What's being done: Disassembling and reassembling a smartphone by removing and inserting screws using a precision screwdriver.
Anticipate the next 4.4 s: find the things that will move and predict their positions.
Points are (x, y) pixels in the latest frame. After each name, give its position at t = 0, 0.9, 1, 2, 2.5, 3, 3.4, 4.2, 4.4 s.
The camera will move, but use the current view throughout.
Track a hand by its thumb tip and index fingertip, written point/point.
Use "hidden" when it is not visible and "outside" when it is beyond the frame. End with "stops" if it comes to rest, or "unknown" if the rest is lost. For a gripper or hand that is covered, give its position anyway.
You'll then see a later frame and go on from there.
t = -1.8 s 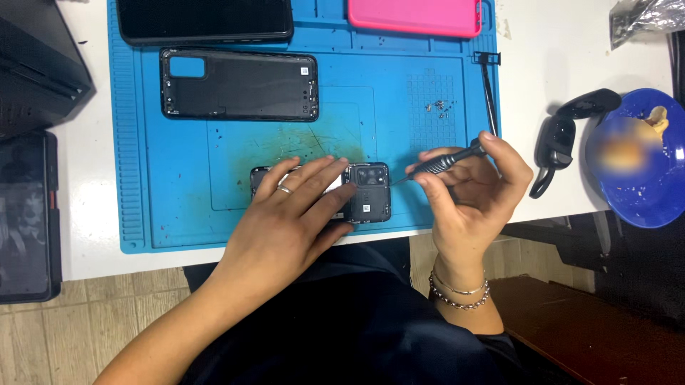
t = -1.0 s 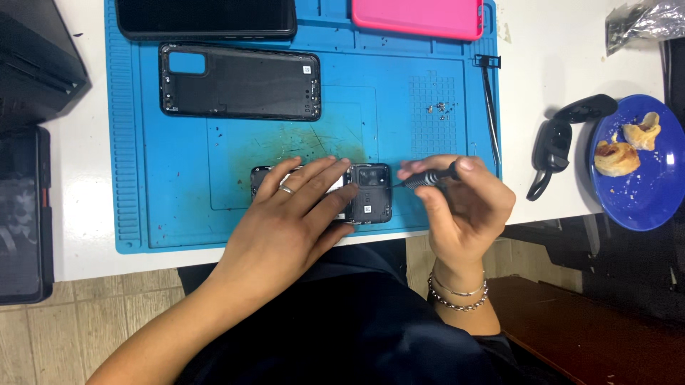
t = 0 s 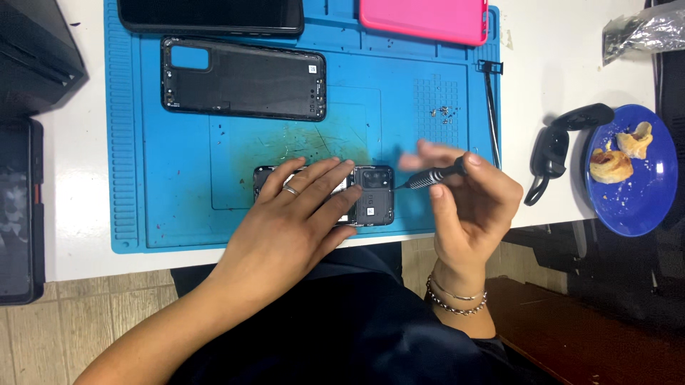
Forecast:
gray metal precision screwdriver: (432, 176) (440, 173) (438, 173) (504, 170) stops
left hand: (356, 227)/(355, 192) (354, 230)/(353, 194) (353, 230)/(353, 194) (359, 155)/(370, 165) (354, 144)/(365, 155) (372, 156)/(375, 159) (398, 190)/(398, 196) (404, 214)/(402, 218) (403, 214)/(402, 217)
right hand: (440, 188)/(470, 160) (422, 187)/(488, 161) (428, 186)/(490, 156) (493, 173)/(564, 154) (490, 173)/(562, 153) (490, 175)/(561, 153) stops

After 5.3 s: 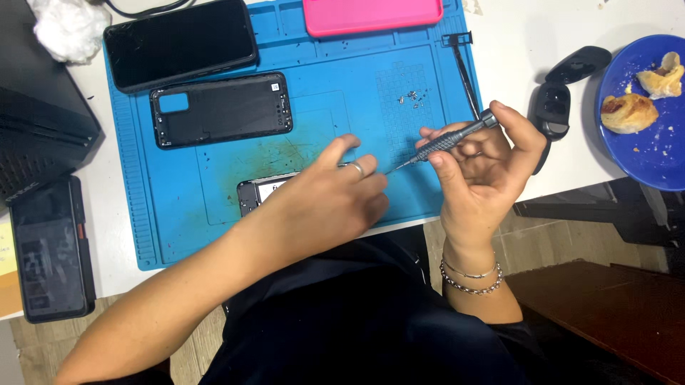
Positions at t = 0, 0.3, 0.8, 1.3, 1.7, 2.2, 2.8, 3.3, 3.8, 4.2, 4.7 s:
gray metal precision screwdriver: (446, 141) (450, 143) (451, 142) (450, 143) (449, 143) (449, 143) (402, 168) (393, 170) (381, 182) stops
left hand: (372, 191)/(360, 207) (367, 190)/(364, 193) (371, 201)/(371, 204) (369, 205)/(366, 209) (365, 202)/(364, 206) (369, 199)/(362, 204) (348, 225)/(342, 178) (336, 222)/(330, 177) stops
right hand: (434, 150)/(495, 111) (438, 150)/(500, 112) (439, 149)/(502, 111) (438, 149)/(501, 111) (438, 149)/(501, 111) (437, 150)/(499, 111) (396, 180)/(433, 139) (389, 182)/(424, 143) (385, 192)/(406, 156) (375, 197)/(397, 168) (377, 190)/(410, 163)

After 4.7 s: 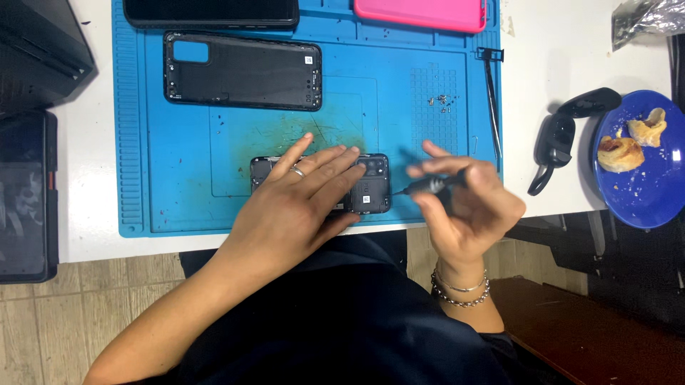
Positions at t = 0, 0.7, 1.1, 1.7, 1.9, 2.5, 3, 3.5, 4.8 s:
gray metal precision screwdriver: (430, 184) (435, 183) (436, 187) (431, 189) (427, 195) (421, 192) (440, 181) (433, 185) (457, 182)
left hand: (361, 216)/(363, 169) (361, 216)/(362, 168) (362, 215)/(362, 168) (361, 216)/(361, 167) (361, 214)/(361, 168) (358, 218)/(357, 172) (359, 218)/(358, 172) (358, 218)/(357, 173) (318, 198)/(331, 172)
right hand: (418, 191)/(477, 170) (410, 191)/(476, 171) (420, 196)/(482, 178) (433, 191)/(477, 169) (415, 207)/(477, 193) (416, 204)/(466, 185) (428, 187)/(490, 168) (417, 193)/(474, 178) (447, 187)/(513, 170)

